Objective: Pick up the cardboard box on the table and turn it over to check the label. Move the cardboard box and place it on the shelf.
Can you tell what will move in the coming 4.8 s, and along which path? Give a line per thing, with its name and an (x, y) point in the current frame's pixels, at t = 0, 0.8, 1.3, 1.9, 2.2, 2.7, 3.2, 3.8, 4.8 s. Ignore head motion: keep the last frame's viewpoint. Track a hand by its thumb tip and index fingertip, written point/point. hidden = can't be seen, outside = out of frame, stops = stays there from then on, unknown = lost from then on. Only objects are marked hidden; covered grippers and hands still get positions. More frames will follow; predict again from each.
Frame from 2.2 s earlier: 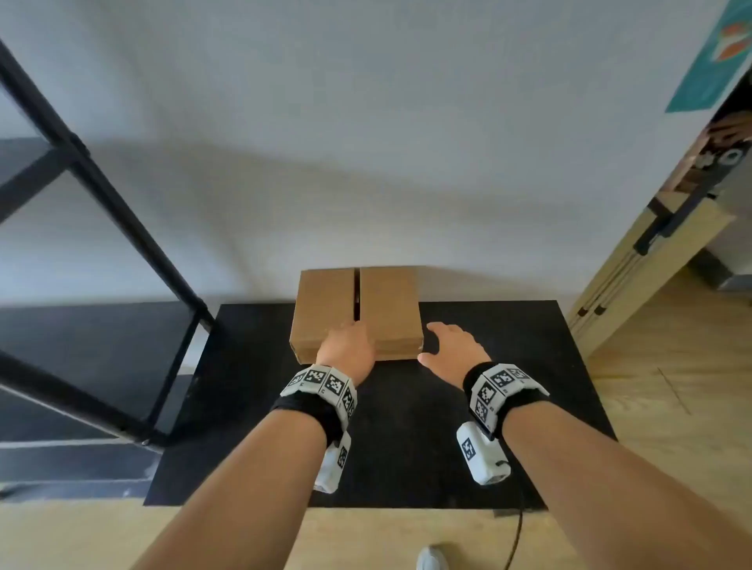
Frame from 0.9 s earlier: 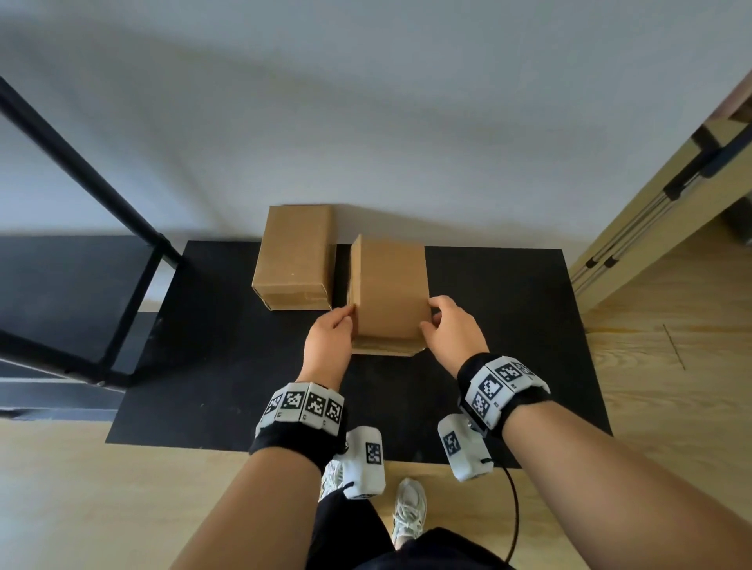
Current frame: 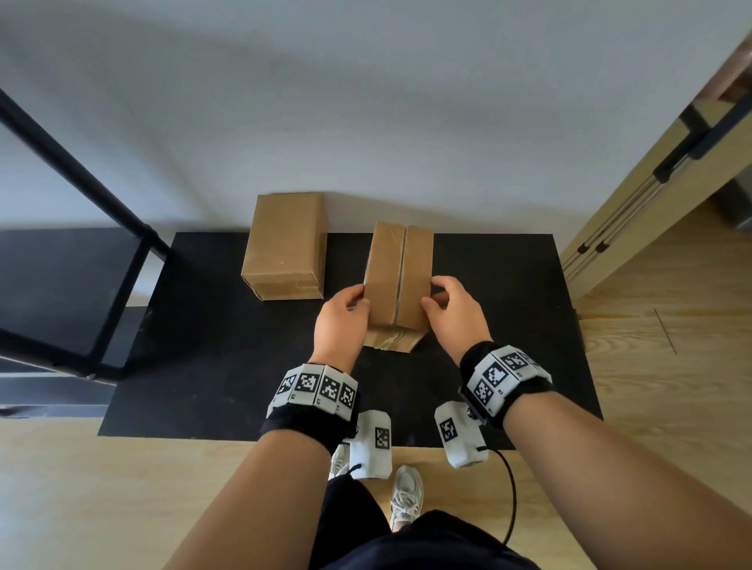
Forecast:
brown cardboard box with shipping label: (398, 286) (405, 299) (395, 318) (393, 312) (384, 310) (386, 277) (400, 121) outside outside
left hand: (362, 297)/(362, 280) (369, 315)/(360, 291) (358, 302)/(352, 269) (368, 309)/(339, 299) (374, 315)/(346, 322) (361, 279)/(344, 284) (345, 141)/(331, 140) (360, 28)/(335, 5) outside
right hand: (425, 296)/(432, 277) (423, 302)/(439, 291) (421, 308)/(407, 279) (432, 296)/(442, 263) (418, 305)/(428, 296) (418, 274)/(414, 282) (449, 133)/(443, 121) (511, 9)/outside outside

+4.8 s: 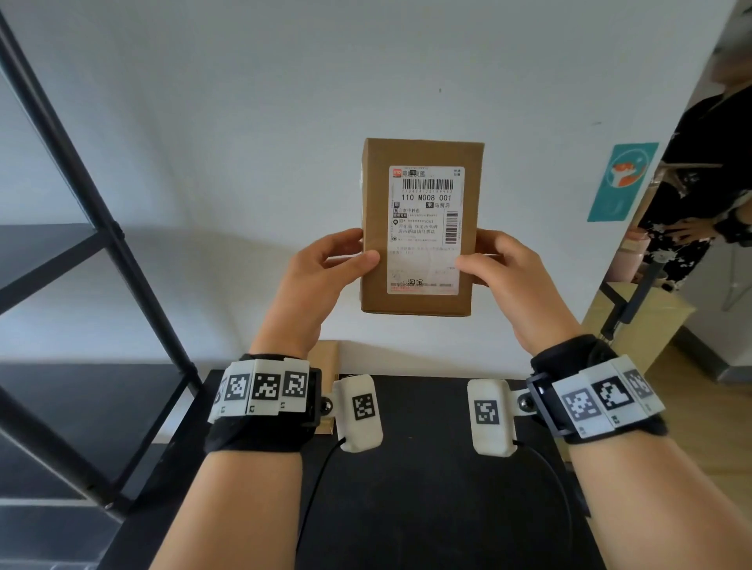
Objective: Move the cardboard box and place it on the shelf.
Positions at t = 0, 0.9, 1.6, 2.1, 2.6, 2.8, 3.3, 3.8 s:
brown cardboard box with shipping label: (421, 227) (421, 237) (240, 308) outside outside outside outside outside
left hand: (374, 251)/(366, 233) (379, 249)/(364, 240) (203, 328)/(193, 318) outside unknown
right hand: (460, 256)/(454, 237) (465, 258)/(450, 251) (276, 322)/(287, 298) outside outside outside outside outside

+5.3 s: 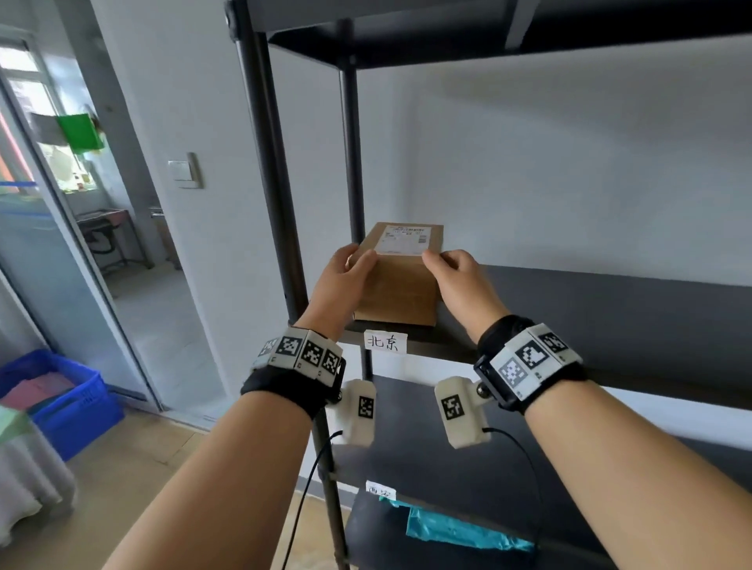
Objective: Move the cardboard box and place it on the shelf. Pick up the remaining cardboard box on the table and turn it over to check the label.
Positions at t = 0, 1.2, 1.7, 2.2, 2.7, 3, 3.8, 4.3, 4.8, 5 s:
left hand: (371, 247)/(360, 242) (675, 364)/(682, 334) outside outside outside outside outside outside outside outside
right hand: (426, 246)/(431, 255) outside outside unknown

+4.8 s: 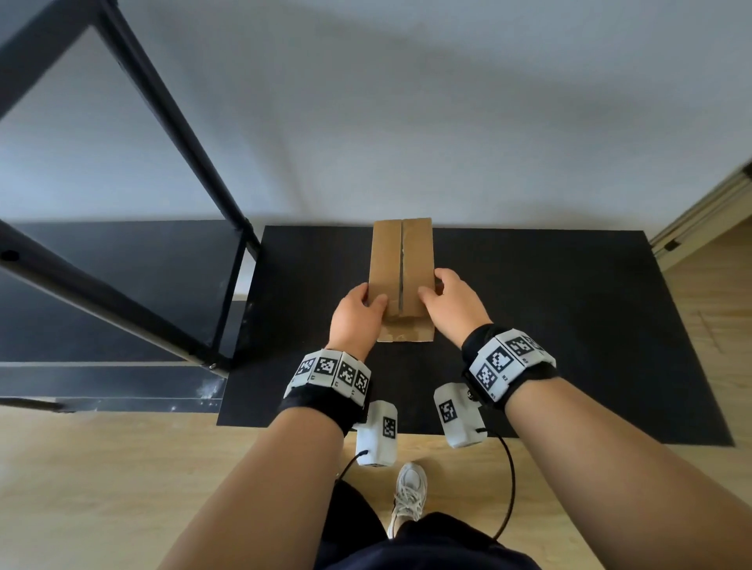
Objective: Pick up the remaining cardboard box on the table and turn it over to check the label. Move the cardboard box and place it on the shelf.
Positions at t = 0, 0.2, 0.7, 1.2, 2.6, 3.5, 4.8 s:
brown cardboard box with shipping label: (402, 279) (399, 283) (394, 283) (406, 293) (385, 297) (423, 112) outside
left hand: (382, 293)/(371, 283) (368, 287)/(363, 278) (362, 298)/(361, 277) (373, 301)/(363, 278) (357, 300)/(355, 306) (367, 128)/(358, 111) outside
right hand: (422, 282)/(431, 270) (424, 294)/(427, 279) (428, 293)/(428, 277) (416, 309)/(433, 290) (406, 293)/(413, 300) (462, 131)/(469, 94) outside

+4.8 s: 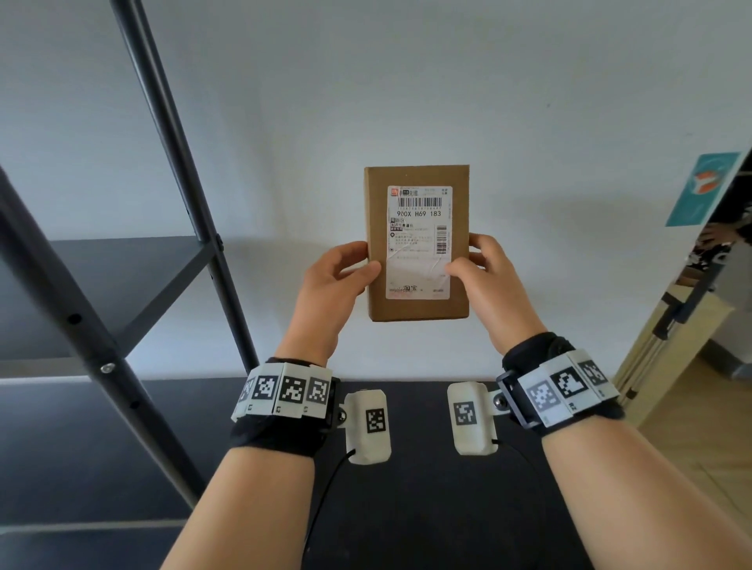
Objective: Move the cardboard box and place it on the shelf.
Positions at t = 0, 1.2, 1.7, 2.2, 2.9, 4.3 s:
brown cardboard box with shipping label: (417, 243) (244, 483) outside outside outside outside
left hand: (371, 263)/(366, 244) (175, 521)/(182, 466) outside outside outside outside
right hand: (451, 262)/(452, 237) (279, 489)/(281, 447) outside outside outside outside

